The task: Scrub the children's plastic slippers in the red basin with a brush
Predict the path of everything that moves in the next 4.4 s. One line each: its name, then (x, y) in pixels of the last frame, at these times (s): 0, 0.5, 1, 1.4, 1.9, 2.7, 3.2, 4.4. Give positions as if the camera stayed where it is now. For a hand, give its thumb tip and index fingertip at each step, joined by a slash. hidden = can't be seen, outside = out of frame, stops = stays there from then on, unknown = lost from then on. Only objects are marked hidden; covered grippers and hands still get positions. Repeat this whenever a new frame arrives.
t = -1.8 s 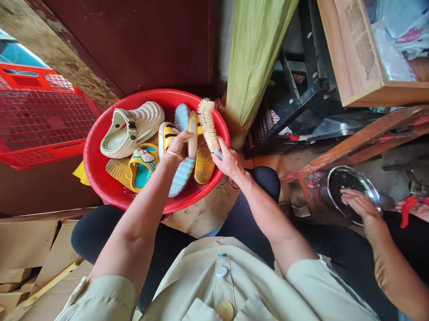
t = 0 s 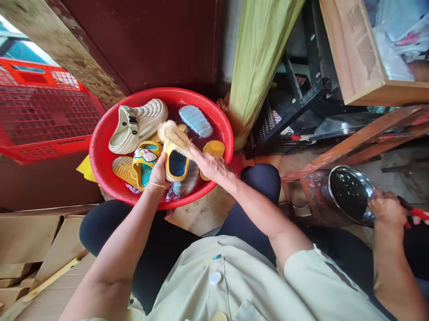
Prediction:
wooden scrub brush: (178, 139) (187, 139) (197, 139) (212, 138) (182, 134) (193, 155) (196, 147) (183, 130)
yellow slipper with blue insole: (176, 160) (174, 155) (168, 150) (162, 145) (162, 145) (162, 145) (162, 145) hidden
light blue child's slipper: (187, 181) (187, 181) (187, 181) (192, 165) (169, 154) (176, 157) (180, 159) (166, 185)
right hand: (198, 161)/(191, 148) (194, 161)/(193, 146) (204, 157)/(204, 142) (213, 161)/(215, 145) (193, 161)/(188, 142) (197, 172)/(193, 161) (196, 161)/(196, 151) (197, 155)/(190, 139)

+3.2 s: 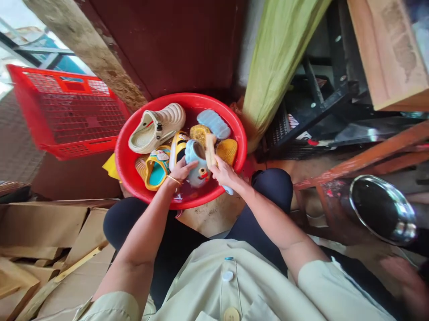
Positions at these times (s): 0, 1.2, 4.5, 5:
wooden scrub brush: (211, 152) (200, 135) (203, 132) (208, 134)
yellow slipper with blue insole: (178, 150) hidden (194, 174) (194, 174)
light blue child's slipper: (196, 163) (178, 184) stops
light blue child's slipper: (214, 124) (214, 124) hidden (186, 153)
right hand: (211, 165)/(211, 155) (212, 159)/(207, 144) (208, 155)/(205, 141) (208, 158)/(204, 145)

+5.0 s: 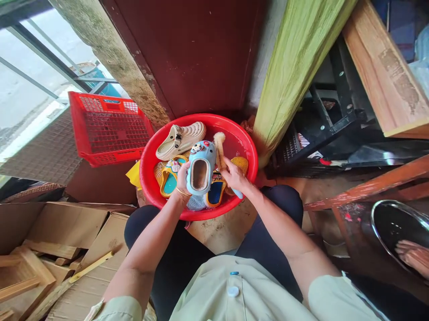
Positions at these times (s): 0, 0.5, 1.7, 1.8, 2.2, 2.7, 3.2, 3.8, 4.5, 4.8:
wooden scrub brush: (221, 150) (229, 141) (217, 159) (217, 158) (213, 153) (225, 146) (222, 150) (208, 160) (219, 162) (218, 163)
yellow slipper with blue insole: (215, 192) (215, 192) (215, 192) (215, 192) (215, 192) (215, 192) (215, 192) (215, 192) (215, 192) (201, 183)
yellow slipper with blue insole: hidden (198, 164) (200, 151) (200, 150) (187, 158) (202, 163) (218, 169) (212, 189) stops
light blue child's slipper: (196, 202) (196, 202) (196, 202) (196, 202) (196, 202) (196, 202) (196, 202) (196, 178) (185, 183) (176, 188)
light blue child's slipper: (200, 167) (216, 172) (228, 164) stops
left hand: (192, 159)/(203, 161) (213, 164)/(215, 170) (201, 160)/(202, 155) (200, 159)/(201, 153) (184, 158)/(190, 154) unknown
right hand: (220, 172)/(216, 160) (229, 166)/(232, 150) (220, 174)/(219, 163) (220, 174)/(219, 162) (221, 174)/(218, 160) (225, 167)/(223, 153) (231, 170)/(227, 156) (227, 181)/(220, 166) stops

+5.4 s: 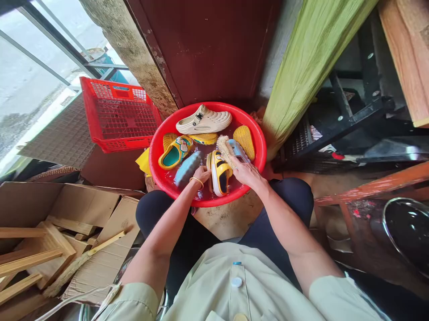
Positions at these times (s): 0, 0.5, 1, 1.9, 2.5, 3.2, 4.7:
wooden scrub brush: (227, 152) (214, 144) (221, 145) (232, 146) (229, 151) (228, 149) (230, 148)
yellow slipper with blue insole: (209, 165) (204, 154) (205, 143) (211, 157) (234, 181) stops
light blue child's slipper: (188, 169) (188, 169) (188, 169) (188, 169) (194, 161) (203, 154) (214, 159)
left hand: (212, 171)/(210, 172) (209, 160)/(204, 155) (204, 151)/(196, 148) (203, 149)/(209, 153) (203, 165)/(192, 157) (206, 160)/(195, 146) (209, 156)/(209, 160)
right hand: (236, 169)/(231, 155) (229, 169)/(222, 154) (228, 168)/(224, 154) (235, 163)/(235, 147) (236, 169)/(233, 154) (233, 167)/(233, 152) (237, 166)/(236, 150)

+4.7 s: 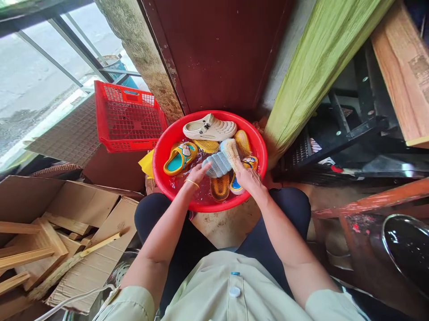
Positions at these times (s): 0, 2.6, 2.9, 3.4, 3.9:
wooden scrub brush: (232, 155) (226, 158) (208, 161) (215, 164) (215, 159)
light blue child's slipper: (217, 165) (210, 186) stops
yellow slipper with teal insole: (180, 158) (185, 144) (209, 154) (210, 157) (211, 151)
left hand: (212, 162)/(211, 166) (184, 152)/(178, 149) (197, 155)/(211, 159) (197, 157)/(210, 159) (205, 159)/(212, 162)
right hand: (238, 173)/(238, 158) (235, 176)/(234, 161) (227, 178)/(223, 163) (228, 182)/(224, 168) (230, 178)/(227, 164)

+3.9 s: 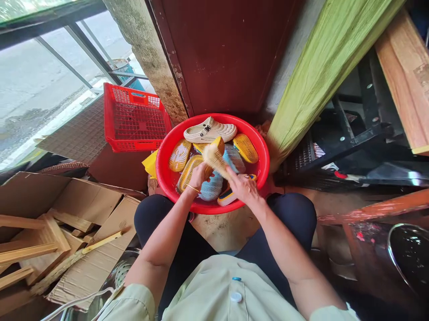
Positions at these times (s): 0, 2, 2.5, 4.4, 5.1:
wooden scrub brush: (217, 161) (232, 159) (211, 161) (253, 145) (221, 156)
yellow slipper with teal insole: (213, 154) (222, 173) stops
yellow slipper with teal insole: (180, 155) (186, 145) (201, 165) (197, 178) (197, 178)
yellow slipper with green dinosaur: (246, 148) (246, 148) (246, 148) (239, 147) (214, 174)
left hand: (207, 162)/(213, 165) (190, 150)/(181, 140) (196, 155)/(208, 156) (246, 147)/(243, 148) (215, 173)/(211, 155)
right hand: (231, 181)/(228, 167) (239, 179)/(239, 165) (227, 183)/(225, 168) (254, 166)/(256, 152) (233, 175)/(228, 164)

